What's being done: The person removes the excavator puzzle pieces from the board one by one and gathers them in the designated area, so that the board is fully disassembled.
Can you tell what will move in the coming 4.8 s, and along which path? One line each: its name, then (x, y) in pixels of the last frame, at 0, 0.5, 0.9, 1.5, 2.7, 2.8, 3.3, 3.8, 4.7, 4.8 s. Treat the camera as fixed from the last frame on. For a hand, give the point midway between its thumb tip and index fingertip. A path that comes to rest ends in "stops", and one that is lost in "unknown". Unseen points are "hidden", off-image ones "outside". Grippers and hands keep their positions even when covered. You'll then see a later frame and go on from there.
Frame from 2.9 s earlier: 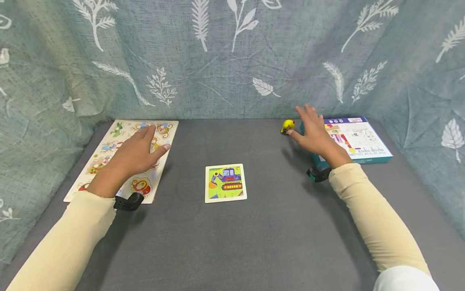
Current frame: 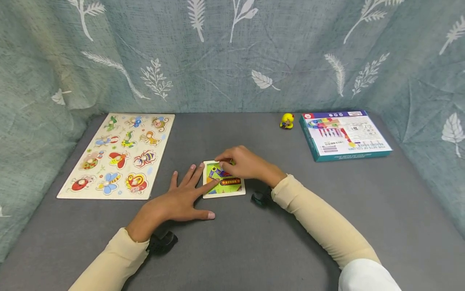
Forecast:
green jigsaw piece with excavator arm joint: (211, 168) (211, 168) (211, 168) (211, 168) hidden hidden (210, 168) (211, 166) (220, 160) (222, 159)
right hand: (209, 162) (205, 164) (202, 164) (200, 163) (200, 164) (199, 164) (200, 163) (201, 163) (210, 155) (212, 154)

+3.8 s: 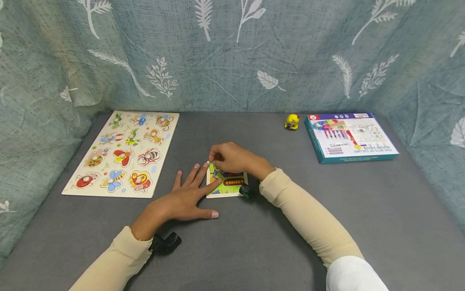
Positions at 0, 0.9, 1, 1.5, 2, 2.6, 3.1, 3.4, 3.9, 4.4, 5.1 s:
green jigsaw piece with excavator arm joint: (215, 167) (225, 160) (227, 160) (239, 158) (247, 157) (251, 159) (252, 159) (253, 160) (253, 160) (253, 161) hidden
right hand: (205, 163) (214, 155) (217, 154) (228, 151) (236, 151) (240, 153) (241, 155) (242, 156) (242, 153) (235, 152) (220, 160)

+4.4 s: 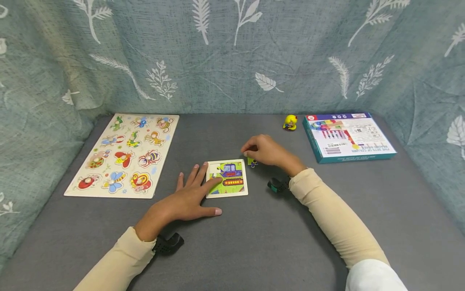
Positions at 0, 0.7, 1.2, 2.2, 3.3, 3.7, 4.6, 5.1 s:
green jigsaw piece with blue cab window: (227, 168) (227, 168) (227, 168) (227, 168) (222, 168) (223, 167) (226, 165) (229, 158)
right hand: (234, 153) (219, 161) (215, 164) (212, 164) (212, 165) (214, 165) (217, 161) (220, 153)

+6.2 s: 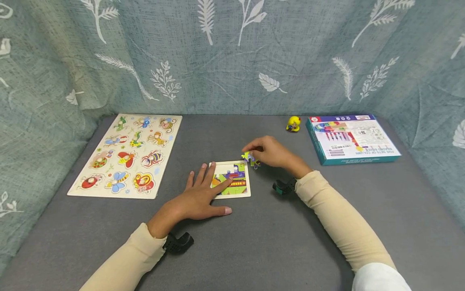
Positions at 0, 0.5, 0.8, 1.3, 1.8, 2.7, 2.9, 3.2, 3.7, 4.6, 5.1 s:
green jigsaw piece with blue cab window: (248, 157) (256, 158) (262, 157) (267, 159) (268, 159) (268, 161) (268, 161) (268, 161) hidden hidden hidden
right hand: (238, 152) (245, 152) (251, 152) (257, 154) (258, 155) (255, 150) (251, 149) (245, 152) (234, 158) (228, 164) (227, 166)

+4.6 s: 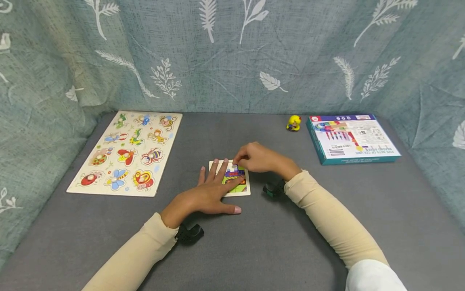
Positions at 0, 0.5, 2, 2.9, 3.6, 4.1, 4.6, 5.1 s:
green jigsaw corner piece with cab rear: (239, 167) (239, 167) (240, 168) (240, 167) (239, 166) (242, 163) (252, 163) (266, 162)
right hand: (228, 163) (227, 165) (227, 163) (226, 163) (228, 161) (231, 158) (240, 157) (254, 156)

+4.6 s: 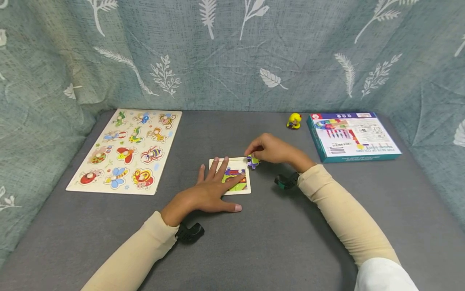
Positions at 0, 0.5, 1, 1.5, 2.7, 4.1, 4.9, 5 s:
green jigsaw corner piece with cab rear: (252, 161) (266, 160) (281, 158) (288, 157) (288, 157) (289, 159) hidden hidden
right hand: (240, 155) (254, 154) (268, 152) (274, 151) (275, 152) (251, 148) (228, 158) (226, 159)

